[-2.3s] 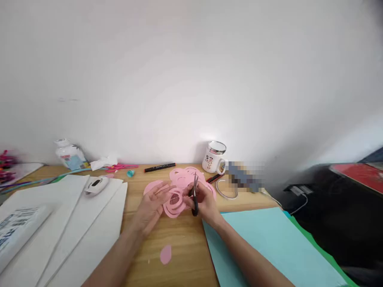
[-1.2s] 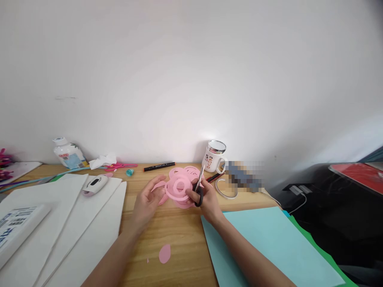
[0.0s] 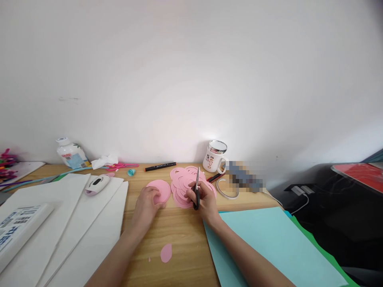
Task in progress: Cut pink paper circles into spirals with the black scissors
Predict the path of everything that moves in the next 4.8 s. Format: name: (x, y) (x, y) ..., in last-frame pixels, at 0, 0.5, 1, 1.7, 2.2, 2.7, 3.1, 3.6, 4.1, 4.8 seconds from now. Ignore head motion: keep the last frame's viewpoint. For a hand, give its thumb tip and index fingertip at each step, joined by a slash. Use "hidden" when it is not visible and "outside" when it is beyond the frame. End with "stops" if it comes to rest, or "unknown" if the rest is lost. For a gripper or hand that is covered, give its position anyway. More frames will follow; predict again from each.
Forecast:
black scissors: (197, 191) (190, 250) (184, 263) (196, 194) (195, 194) (183, 214) stops
pink paper circle: (159, 191) (159, 192) (154, 179) (177, 192) (175, 192) (164, 186) (161, 190) (162, 191) (164, 191) (164, 188)
left hand: (164, 205)/(163, 200) (158, 193)/(160, 201) (147, 182)/(148, 184) (180, 198)/(173, 209) (180, 197)/(173, 222) (171, 190)/(166, 212) (174, 194)/(172, 199) (175, 195)/(172, 204) (175, 197)/(173, 201) (175, 196)/(173, 205)
right hand: (186, 190)/(190, 188) outside/(187, 272) (210, 285)/(187, 285) (182, 198)/(188, 194) (182, 198)/(187, 192) (175, 231)/(174, 217) (173, 226)/(175, 209) (176, 220)/(175, 211) (174, 220)/(176, 211) (174, 216)/(175, 211)

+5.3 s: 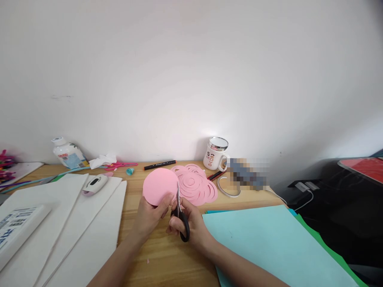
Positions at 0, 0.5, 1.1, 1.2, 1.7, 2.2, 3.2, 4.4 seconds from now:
left hand: (173, 194)/(164, 211) (175, 198)/(173, 210) (169, 192)/(159, 211) (167, 191)/(160, 210) (176, 199)/(173, 204) (174, 197)/(169, 209) (176, 198)/(172, 197) (174, 195)/(167, 207)

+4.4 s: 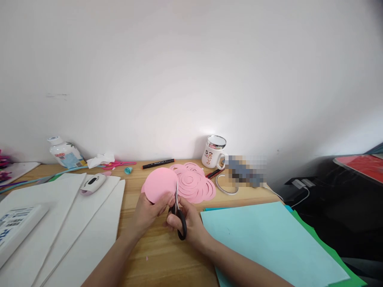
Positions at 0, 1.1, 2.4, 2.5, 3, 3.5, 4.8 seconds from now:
left hand: (172, 193)/(165, 205) (170, 195)/(161, 209) (175, 195)/(171, 208) (175, 196)/(171, 210) (173, 194)/(168, 207) (172, 193)/(162, 207) (167, 189)/(159, 207)

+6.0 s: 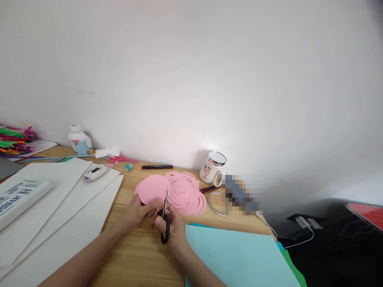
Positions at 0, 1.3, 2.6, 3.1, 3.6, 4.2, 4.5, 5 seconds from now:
left hand: (163, 199)/(156, 209) (163, 202)/(154, 212) (163, 201)/(157, 213) (162, 200)/(154, 212) (160, 197)/(146, 209) (162, 199)/(153, 212) (163, 200)/(155, 214) (161, 199)/(150, 212)

